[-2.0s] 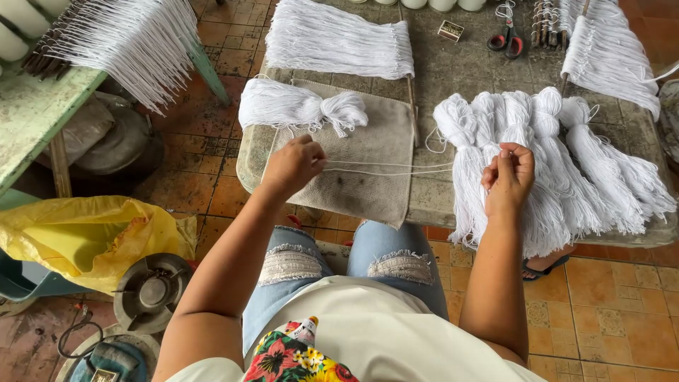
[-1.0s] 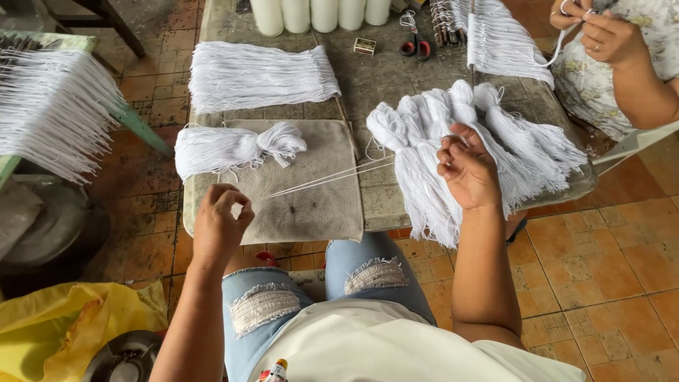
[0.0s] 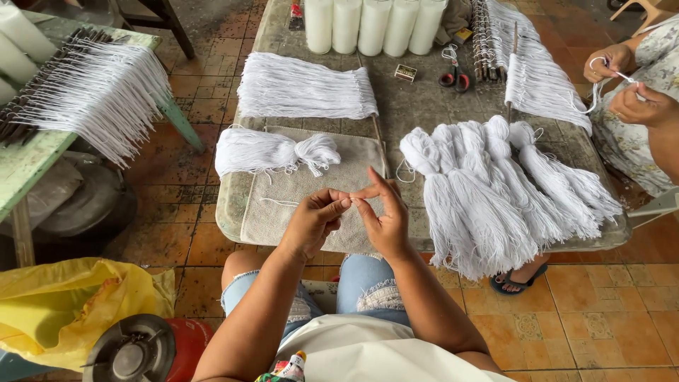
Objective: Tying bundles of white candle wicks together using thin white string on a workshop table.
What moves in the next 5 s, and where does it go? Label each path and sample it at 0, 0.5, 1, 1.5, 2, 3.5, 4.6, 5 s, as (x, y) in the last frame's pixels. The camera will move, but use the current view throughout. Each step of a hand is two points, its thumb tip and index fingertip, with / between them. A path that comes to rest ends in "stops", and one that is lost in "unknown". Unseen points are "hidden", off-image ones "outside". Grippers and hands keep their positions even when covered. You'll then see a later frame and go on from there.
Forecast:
white wick string: (318, 204) (331, 213) (333, 207) (334, 207) (333, 224) (358, 200) stops
left hand: (350, 202)/(350, 200) (356, 219)/(359, 217) (347, 200)/(348, 199) (353, 200)/(351, 200) (368, 213)/(366, 210) (310, 160)/(312, 147) stops
right hand: (356, 197)/(370, 169) (352, 209)/(339, 211) (357, 195)/(357, 197) (360, 196)/(359, 197) (343, 251)/(334, 233) (330, 161)/(332, 158) (338, 161)/(333, 157) (343, 163)/(337, 158)

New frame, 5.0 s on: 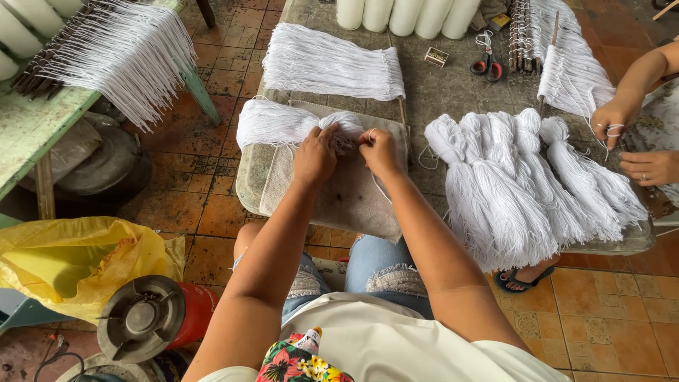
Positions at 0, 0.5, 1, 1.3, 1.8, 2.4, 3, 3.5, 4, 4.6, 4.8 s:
white wick string: (379, 187) (379, 188) (413, 198) (448, 225) (423, 223) (425, 222) (426, 222) (407, 225) (424, 212) stops
white wick string: hidden hidden (392, 141) (415, 170) (396, 176) (394, 187) (400, 175) (386, 169) (398, 169) (381, 176) (383, 177)
left hand: (333, 141)/(337, 126) (334, 141)/(337, 127) (331, 143)/(336, 127) (368, 146)/(372, 133) (401, 179)/(404, 174) (400, 198)/(401, 195) (396, 180)/(399, 148) (391, 176)/(397, 147) (348, 171)/(352, 170) (320, 165)/(321, 163) (327, 170)/(323, 167)
right hand: (365, 147)/(360, 142) (359, 147)/(358, 141) (450, 145)/(448, 140) (477, 163)/(480, 157) (413, 188)/(406, 184) (395, 220)/(383, 223) (419, 179)/(423, 161) (387, 191)/(383, 189) (475, 170)/(468, 172) (482, 172)/(475, 172) (487, 173)/(479, 171)

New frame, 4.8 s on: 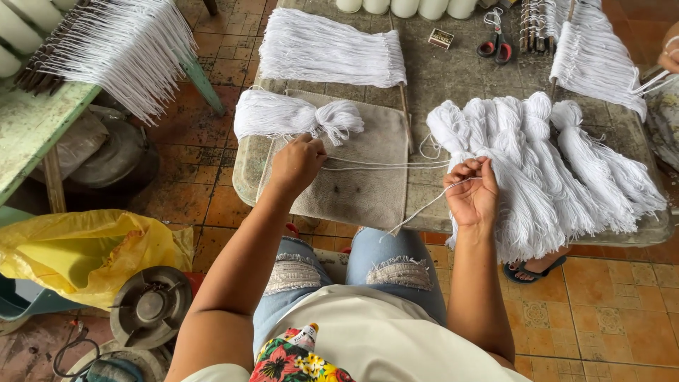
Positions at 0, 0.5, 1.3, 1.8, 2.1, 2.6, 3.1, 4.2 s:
white wick string: (428, 205) (424, 206) (437, 220) hidden hidden hidden hidden hidden
white wick string: (382, 166) (374, 167) (386, 159) (338, 166) (340, 169) (345, 173) (345, 182) (340, 193)
left hand: (324, 159)/(320, 156) (294, 170)/(293, 168) (289, 165)/(287, 162) (382, 171)/(385, 163) (368, 175)/(365, 177) (366, 170)/(365, 171) (371, 181)/(369, 184) (377, 178)/(377, 176)
right hand: (491, 160)/(483, 158) (485, 161)/(477, 159) (512, 159)/(516, 156) (369, 173)/(368, 171) (382, 173)/(379, 173) (374, 180)/(377, 178) (377, 176)/(376, 177) (360, 232)/(347, 218)

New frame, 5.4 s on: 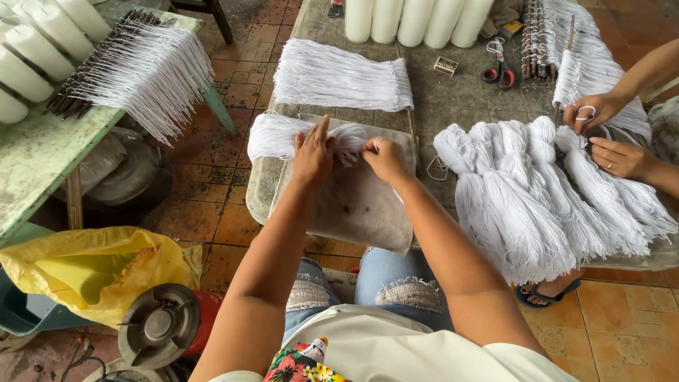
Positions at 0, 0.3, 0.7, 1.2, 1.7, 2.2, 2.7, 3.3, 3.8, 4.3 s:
white wick string: hidden hidden (362, 149) (405, 150) (417, 168) (395, 203) (399, 205) (410, 178) (349, 194) (352, 195)
left hand: (333, 139)/(325, 115) (335, 140)/(327, 118) (335, 138)/(327, 118) (337, 136)/(329, 119) (366, 171)/(367, 167) (317, 182)/(317, 179) (324, 198)/(322, 196) (307, 184)/(303, 181) (385, 185)/(388, 166) (377, 191)/(375, 189)
right hand: (362, 153)/(362, 151) (358, 157)/(360, 154) (365, 152)/(364, 150) (474, 143)/(477, 147) (494, 168)/(495, 171) (492, 182)/(492, 183) (491, 182)/(489, 185) (530, 171)/(553, 164) (374, 186)/(380, 162) (389, 189)/(398, 167)

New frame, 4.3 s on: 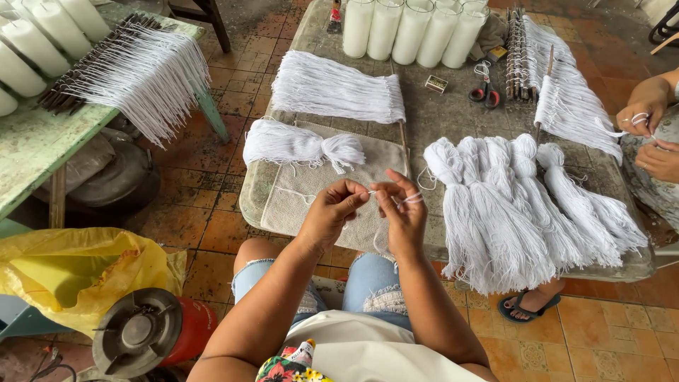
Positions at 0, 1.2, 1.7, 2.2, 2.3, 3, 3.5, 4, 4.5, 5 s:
white wick string: (345, 197) (354, 205) (364, 199) (358, 221) (370, 221) hidden hidden hidden hidden hidden
white wick string: hidden hidden hidden hidden hidden hidden (348, 165) (491, 197) (418, 194) (392, 201)
left hand: (370, 194)/(367, 193) (370, 202)/(368, 200) (376, 197)/(375, 196) (388, 213)/(390, 218) (384, 220)/(382, 222) (339, 145)/(334, 129) (339, 146)/(330, 130) (339, 143)/(329, 127) (408, 189)/(409, 196) (296, 174)/(292, 174)
right hand: (381, 193)/(390, 173) (374, 196)/(378, 197) (408, 189)/(402, 199) (354, 236)/(353, 193) (372, 208)/(395, 153) (387, 153)/(390, 148) (352, 169)/(355, 165) (595, 141)/(595, 152) (428, 178)/(426, 179) (481, 186)/(483, 191)

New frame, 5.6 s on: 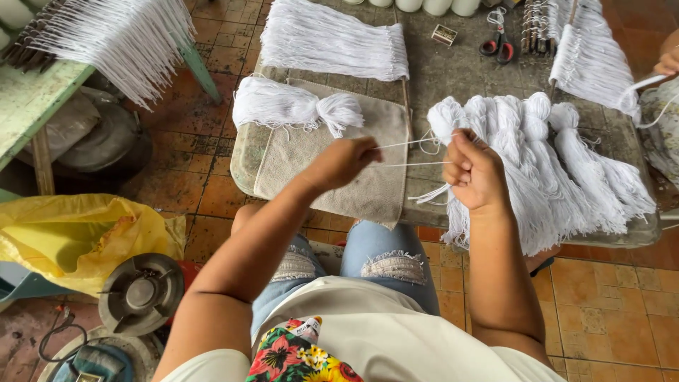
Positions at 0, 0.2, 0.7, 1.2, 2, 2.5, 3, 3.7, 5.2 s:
white wick string: (412, 154) (382, 154) (377, 159) (372, 165) (393, 150) (349, 167) (347, 174) (352, 173) hidden
left hand: (380, 153)/(379, 159) (314, 152)/(312, 152) (304, 150)/(306, 147) (297, 172)/(295, 171) (281, 155)/(276, 152) (378, 171)/(378, 163) (381, 199)/(384, 194) (370, 172)/(368, 172) (331, 135)/(327, 137)
right hand: (459, 135)/(455, 138) (465, 146)/(463, 145) (474, 149)/(471, 147) (471, 151)/(469, 148) (494, 152)/(500, 148) (379, 164)/(379, 163) (365, 175)/(372, 192) (378, 164)/(376, 167) (611, 137)/(640, 113)

